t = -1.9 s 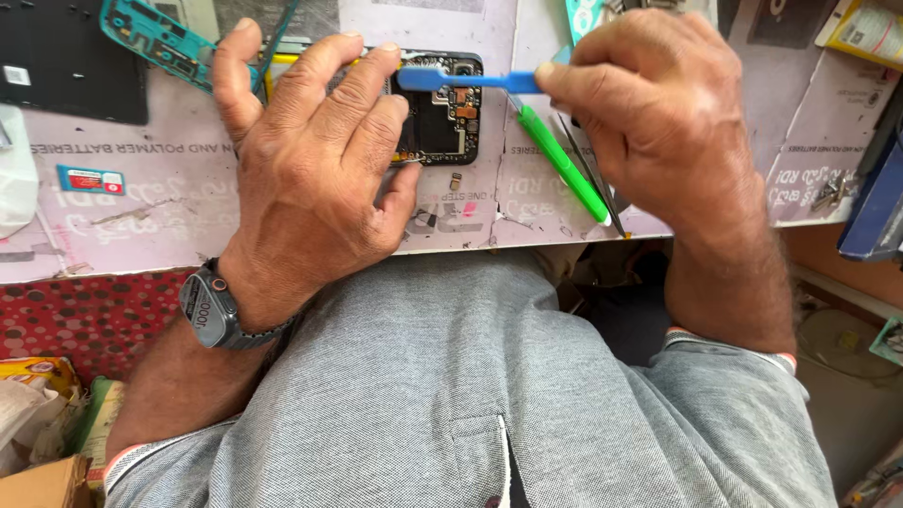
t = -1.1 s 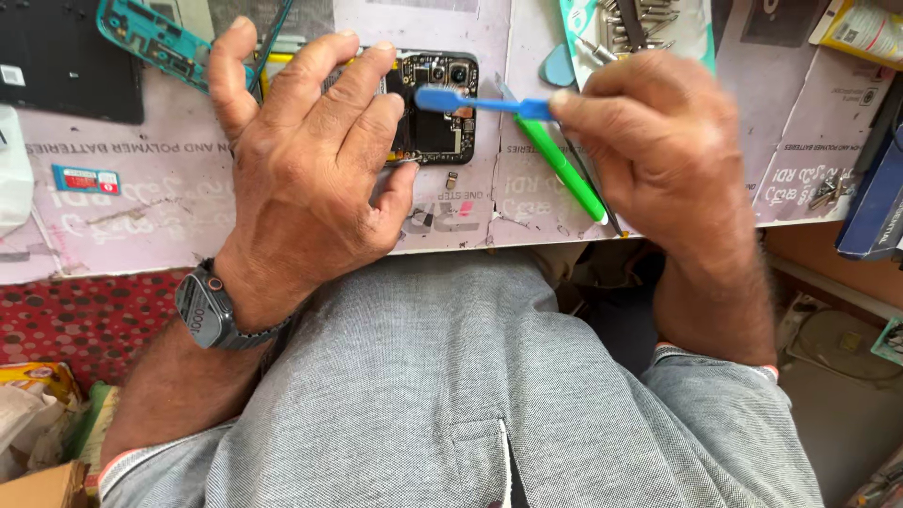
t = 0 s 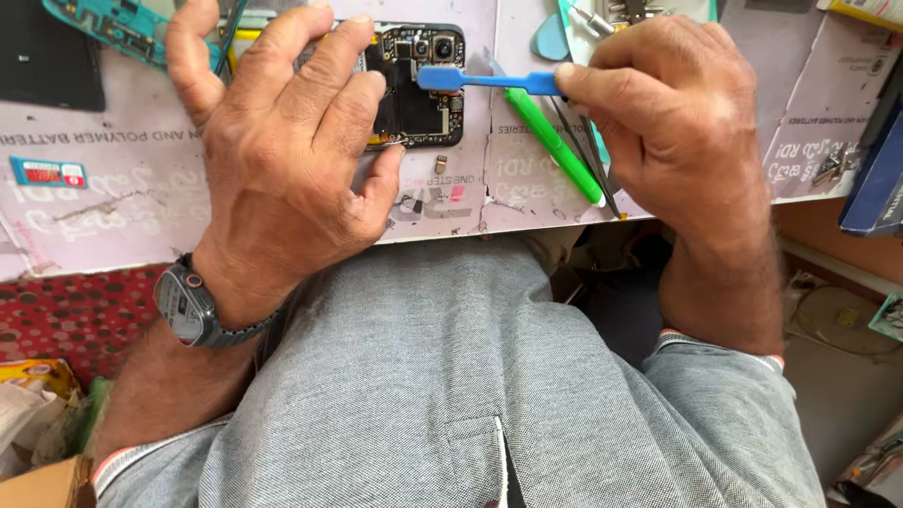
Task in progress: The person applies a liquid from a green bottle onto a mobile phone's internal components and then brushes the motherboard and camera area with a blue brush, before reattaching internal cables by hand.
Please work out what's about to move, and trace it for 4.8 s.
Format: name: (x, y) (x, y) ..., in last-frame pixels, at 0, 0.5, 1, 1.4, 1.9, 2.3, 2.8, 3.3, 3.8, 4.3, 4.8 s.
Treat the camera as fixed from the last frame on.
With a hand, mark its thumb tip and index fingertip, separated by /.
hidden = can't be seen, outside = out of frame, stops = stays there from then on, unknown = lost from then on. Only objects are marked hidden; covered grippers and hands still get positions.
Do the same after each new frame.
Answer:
blue brush: (536, 83) (545, 67) (539, 73) (527, 35) (535, 26) (505, 18) (505, 17) (502, 18) (528, 17) (534, 21) (544, 17)
right hand: (592, 94)/(577, 81) (600, 90)/(580, 75) (594, 77)/(583, 68) (573, 50)/(569, 32) (550, 35)/(549, 20) (558, 16)/(548, 13) (567, 7)/(550, 3) (571, 10)/(547, 7) (581, 10)/(567, 5) (556, 27)/(553, 12) (572, 36)/(570, 20)

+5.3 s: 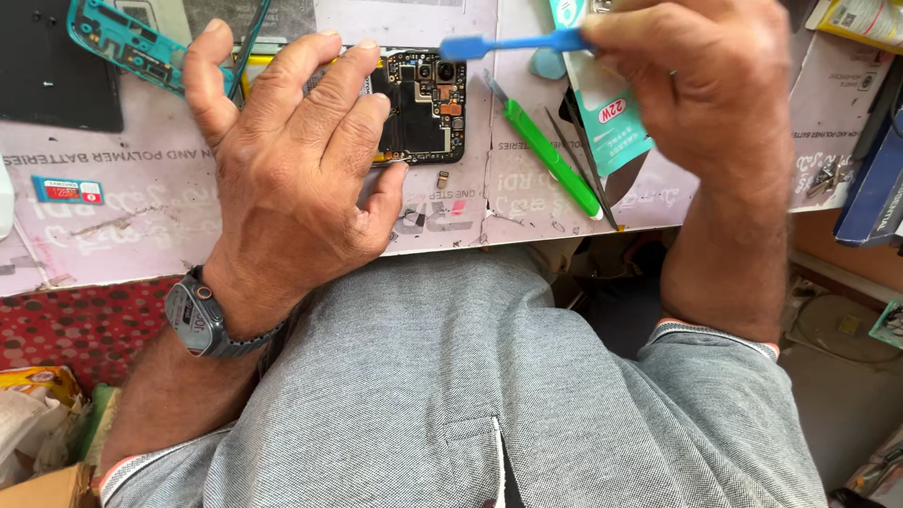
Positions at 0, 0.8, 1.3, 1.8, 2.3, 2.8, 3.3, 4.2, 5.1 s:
blue brush: (562, 41) (571, 64) (566, 50) (542, 50) (541, 47) (504, 54) (522, 27) (531, 24) (499, 24)
right hand: (595, 57)/(590, 43) (615, 60)/(606, 57) (610, 60)/(604, 49) (591, 60)/(587, 44) (584, 58)/(577, 50) (560, 42)/(545, 43) (556, 30)/(552, 20) (555, 35)/(547, 31) (570, 20)/(546, 21)

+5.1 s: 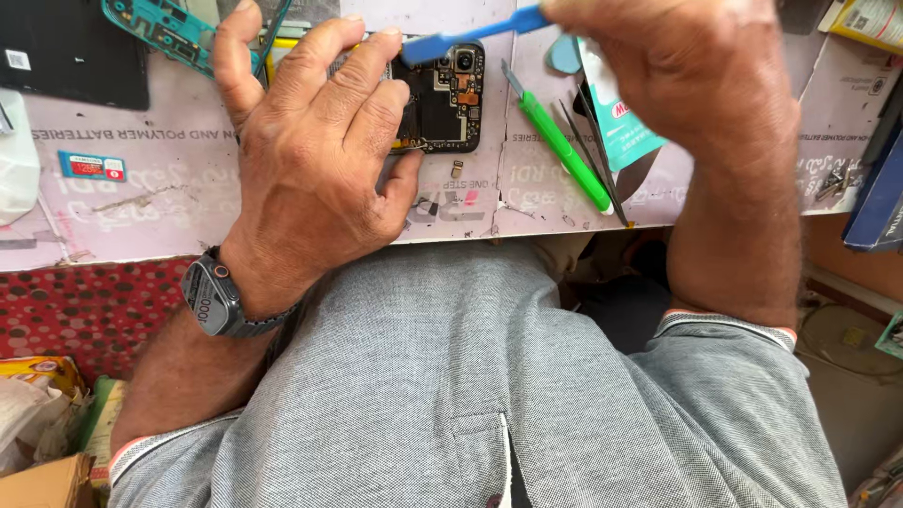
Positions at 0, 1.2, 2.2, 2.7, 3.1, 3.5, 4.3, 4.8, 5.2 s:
blue brush: (525, 20) (558, 75) (531, 28) (585, 48) (571, 76) (567, 76) (522, 38) (532, 21) (535, 26)
right hand: (595, 18)/(571, 18) (615, 82)/(602, 69) (579, 37)/(572, 24) (626, 65)/(618, 54) (607, 77)/(610, 68) (604, 74)/(603, 68) (571, 31)/(564, 28) (569, 36)/(564, 34) (566, 39)/(561, 38)

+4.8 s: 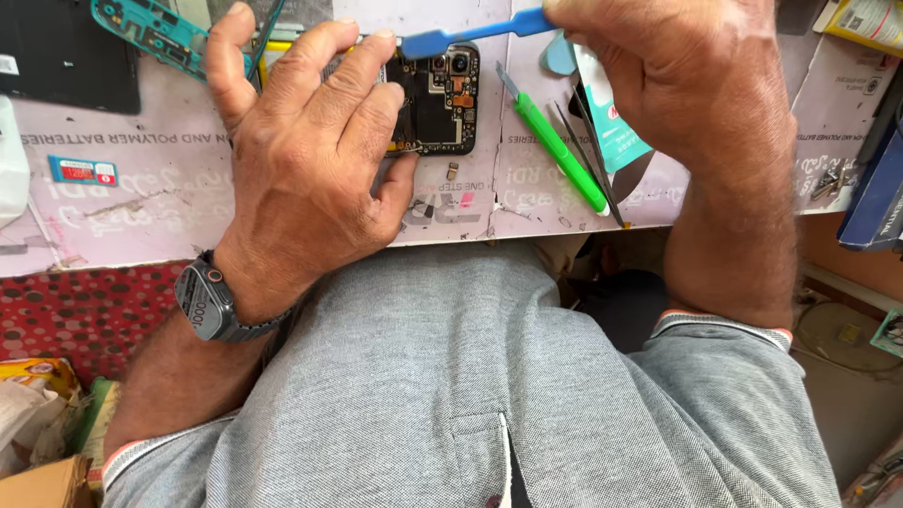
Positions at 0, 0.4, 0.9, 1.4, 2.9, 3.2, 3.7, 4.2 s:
blue brush: (526, 23) (529, 28) (512, 47) (529, 27) (525, 36) (516, 35) (562, 39) (523, 32)
right hand: (564, 37)/(559, 35) (561, 40)/(556, 39) (546, 43)/(548, 36) (574, 36)/(565, 41) (580, 38)/(566, 30) (584, 30)/(564, 24) (608, 47)/(595, 33) (586, 47)/(577, 31)

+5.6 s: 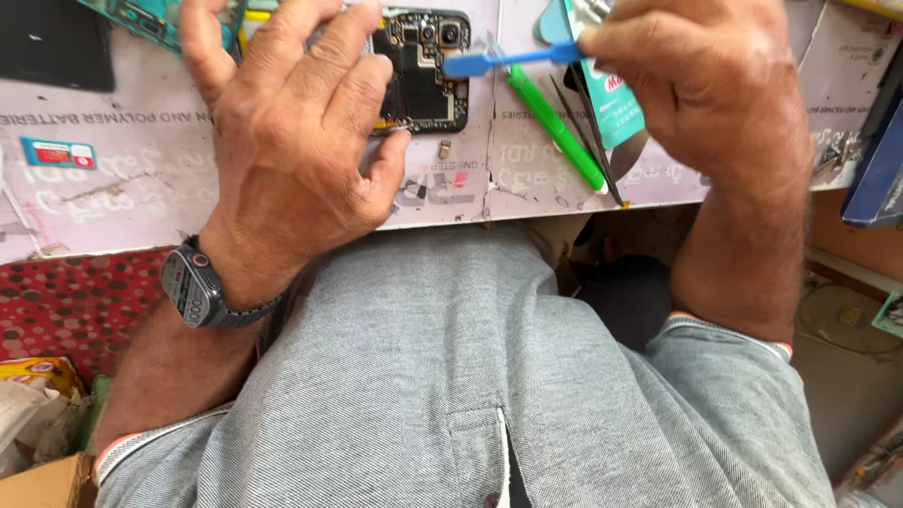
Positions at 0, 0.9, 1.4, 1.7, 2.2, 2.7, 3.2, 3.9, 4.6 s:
blue brush: (562, 54) (546, 49) (508, 16) (498, 40) (515, 27) outside (568, 15) (627, 43) hidden
left hand: (371, 143)/(368, 83) (375, 140)/(368, 79) (386, 139)/(374, 82) (404, 159)/(387, 93) (407, 150)/(390, 86) (371, 96)/(368, 24) (368, 128)/(363, 71) (350, 158)/(346, 116) (361, 148)/(367, 90)
right hand: (597, 55)/(596, 40) (584, 60)/(575, 51) (573, 12)/(554, 11) (570, 32)/(543, 35) (563, 45)/(546, 40) outside (624, 28)/(611, 17) (660, 69)/(658, 45) unknown

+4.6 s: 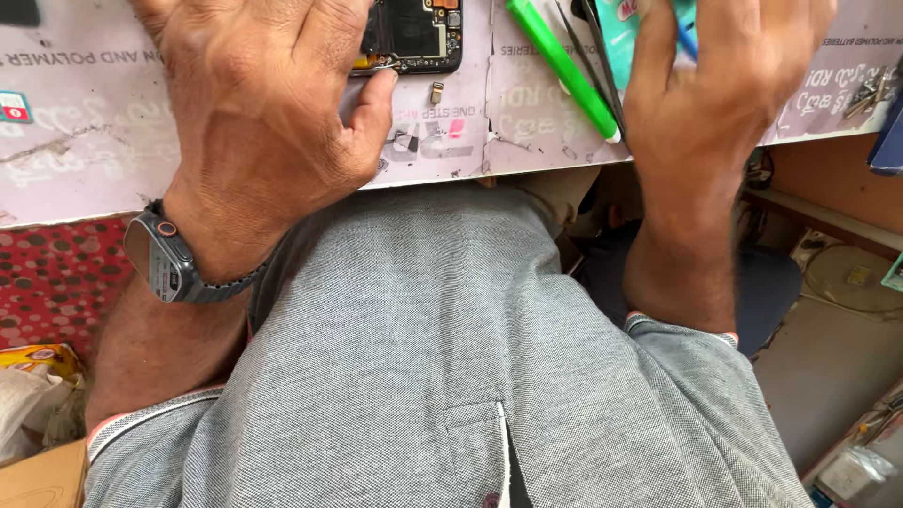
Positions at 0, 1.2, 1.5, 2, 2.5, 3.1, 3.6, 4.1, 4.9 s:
tiny metallic phone camera module: (436, 93) (450, 75) (475, 47) outside outside outside outside outside outside
left hand: (347, 90)/(350, 14) (355, 91)/(381, 22) (369, 99)/(390, 18) outside outside outside outside outside (349, 10)/outside

